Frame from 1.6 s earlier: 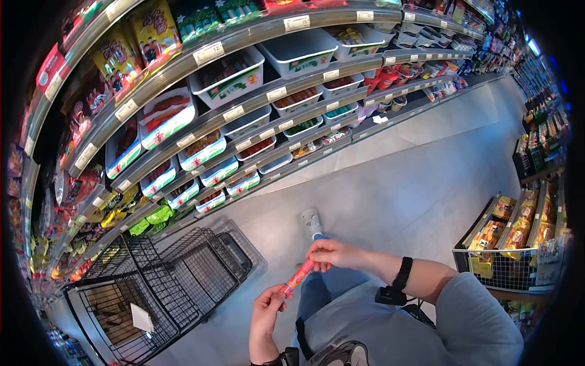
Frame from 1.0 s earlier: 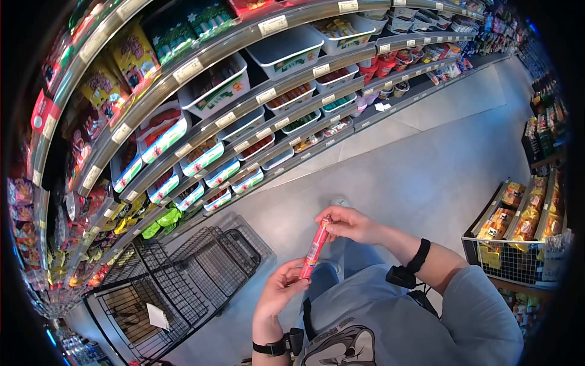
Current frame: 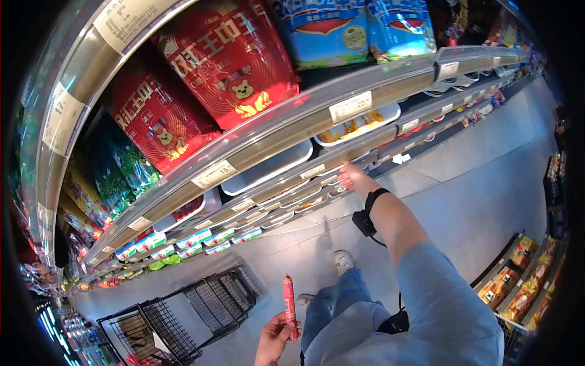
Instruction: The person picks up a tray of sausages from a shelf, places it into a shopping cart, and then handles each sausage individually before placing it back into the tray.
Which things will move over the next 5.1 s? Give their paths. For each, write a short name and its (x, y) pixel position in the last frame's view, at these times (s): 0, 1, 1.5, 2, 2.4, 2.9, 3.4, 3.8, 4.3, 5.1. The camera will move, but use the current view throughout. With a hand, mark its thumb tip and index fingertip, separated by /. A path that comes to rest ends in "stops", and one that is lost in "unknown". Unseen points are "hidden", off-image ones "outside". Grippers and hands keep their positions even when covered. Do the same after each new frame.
white plastic tray: hidden (352, 185) (336, 263) (223, 338) (190, 365) outside outside (137, 343) (146, 342) (153, 339)
red wrapped sausage: (290, 307) (301, 296) (292, 322) (207, 363) outside outside hidden hidden hidden hidden
pile of red wrapped sausages: hidden (347, 183) (351, 257) (244, 317) (202, 347) (167, 363) outside (162, 345) stops
left hand: (293, 324)/(294, 319) (300, 313)/(302, 305) (298, 338)/(295, 327) outside/(214, 364) outside outside outside (152, 361)/(136, 351) (151, 355)/(139, 346) (159, 356)/(152, 352)
right hand: (343, 159)/(340, 172) (360, 205)/(356, 201) (381, 296)/(375, 282) (260, 355)/(258, 342) outside outside (143, 347)/(148, 346) (138, 327)/(138, 326) (147, 330)/(145, 329) (147, 339)/(147, 339)

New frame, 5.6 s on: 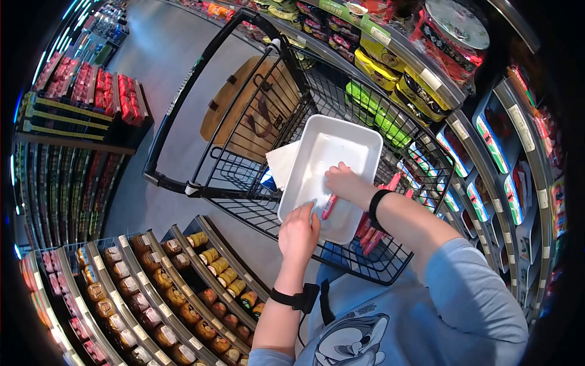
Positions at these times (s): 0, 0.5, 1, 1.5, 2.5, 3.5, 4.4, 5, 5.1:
red wrapped sausage: (332, 199) (349, 208) stops
left hand: (315, 216)/(311, 204) (333, 223)/(326, 213) (334, 227)/(323, 216) (328, 224)/(318, 214) (330, 224)/(320, 214) (333, 226)/(315, 222) stops
right hand: (336, 187)/(331, 184) (372, 213)/(366, 200) (382, 210)/(374, 196) unknown

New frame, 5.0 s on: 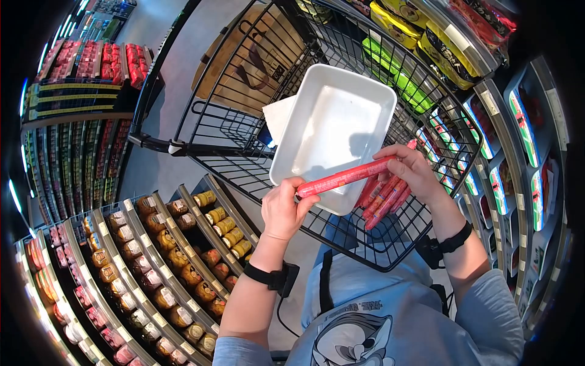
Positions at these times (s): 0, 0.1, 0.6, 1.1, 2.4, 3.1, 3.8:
left hand: (322, 196)/(300, 184) (323, 196)/(301, 184) (322, 196)/(301, 184) (323, 197)/(301, 184) (310, 198)/(303, 188) (309, 192)/(302, 183) unknown
right hand: (389, 162)/(376, 158) (390, 162)/(377, 158) (389, 162)/(377, 158) (388, 162)/(377, 158) (385, 158)/(373, 157) (393, 165)/(379, 158) (402, 159)/(382, 157)

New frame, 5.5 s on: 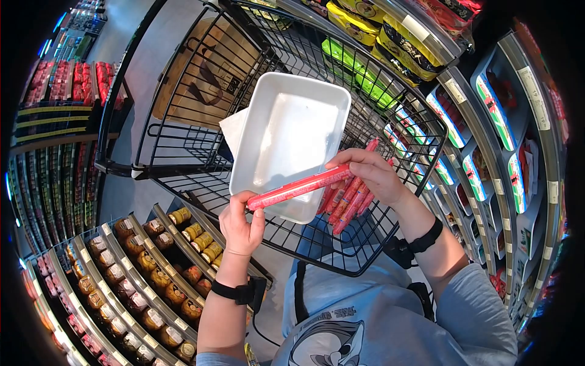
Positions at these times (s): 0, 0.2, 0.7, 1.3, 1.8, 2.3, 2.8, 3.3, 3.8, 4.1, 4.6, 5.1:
left hand: (262, 206)/(253, 198) (261, 206)/(254, 198) (261, 206)/(254, 199) (260, 205)/(254, 200) (259, 205)/(253, 200) (261, 206)/(252, 199) (262, 205)/(252, 199) (262, 205)/(252, 197) (264, 204)/(251, 194) (264, 203)/(251, 194) (264, 202)/(253, 193) (281, 208)/(274, 199)
right hand: (352, 165)/(332, 165) (352, 165)/(331, 164) (352, 162)/(331, 164) (356, 160)/(330, 164) (350, 171)/(328, 163) (348, 172)/(326, 164) (348, 172)/(326, 164) (347, 173)/(327, 163) (345, 176)/(328, 164) (342, 173)/(329, 168) (341, 168)/(329, 166) (340, 165)/(329, 156)

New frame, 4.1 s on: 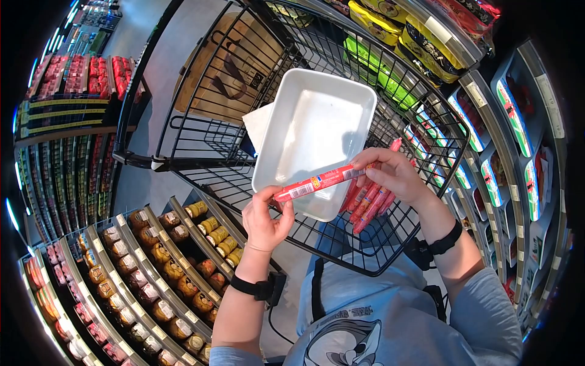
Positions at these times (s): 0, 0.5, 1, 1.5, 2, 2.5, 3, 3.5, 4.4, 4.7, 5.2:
red wrapped sausage: (321, 181) (321, 182) (337, 183) (342, 183) (352, 182) (359, 162) (345, 159) (352, 168) (325, 170) (339, 179) (344, 166)
left hand: (290, 199)/(278, 189) (290, 198)/(280, 189) (307, 205)/(300, 196) (316, 208)/(307, 198) (324, 200)/(317, 205) (331, 195)/(337, 195) (314, 203)/(305, 184) (318, 203)/(311, 181) (320, 184)/(311, 175) (330, 195)/(321, 184) (334, 194)/(333, 182)
right hand: (369, 171)/(357, 167) (369, 166)/(357, 164) (367, 163)/(357, 155) (363, 169)/(356, 144) (362, 176)/(354, 153) (356, 179)/(352, 166) (341, 173)/(334, 151) (345, 176)/(338, 151) (388, 172)/(394, 164) (381, 167)/(387, 158) (385, 160)/(392, 157)

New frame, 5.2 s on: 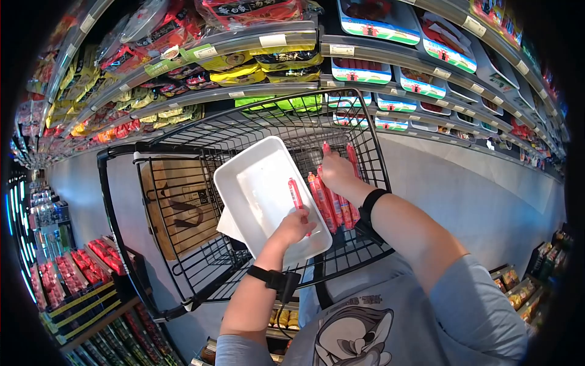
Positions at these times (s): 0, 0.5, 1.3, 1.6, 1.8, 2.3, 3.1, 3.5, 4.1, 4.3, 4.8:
red wrapped sausage: (299, 204) (258, 214) stops
red wrapped sausage: (344, 201) (335, 198) (318, 222) (322, 218) (321, 217) (312, 220) (291, 215) (308, 199) stops
red wrapped sausage: hidden hidden hidden hidden hidden hidden hidden hidden (352, 193) (356, 176) (332, 199)
left hand: (314, 225)/(308, 217) (312, 221)/(308, 205) (312, 252)/(319, 227) (314, 257)/(322, 225) (320, 259)/(320, 221) (320, 260)/(307, 226) (300, 223)/(299, 216) (313, 220)/(310, 215) (310, 208)/(305, 199) (314, 207)/(311, 196) (325, 233)/(329, 209)
right hand: (326, 169)/(329, 161) (336, 166)/(343, 157) (334, 169)/(323, 175) (332, 166)/(328, 175) (333, 164)/(326, 172) (342, 166)/(319, 167) (289, 218)/(295, 204) (305, 211)/(309, 216) (334, 177)/(339, 172) (331, 176)/(337, 168) (345, 165)/(335, 157)

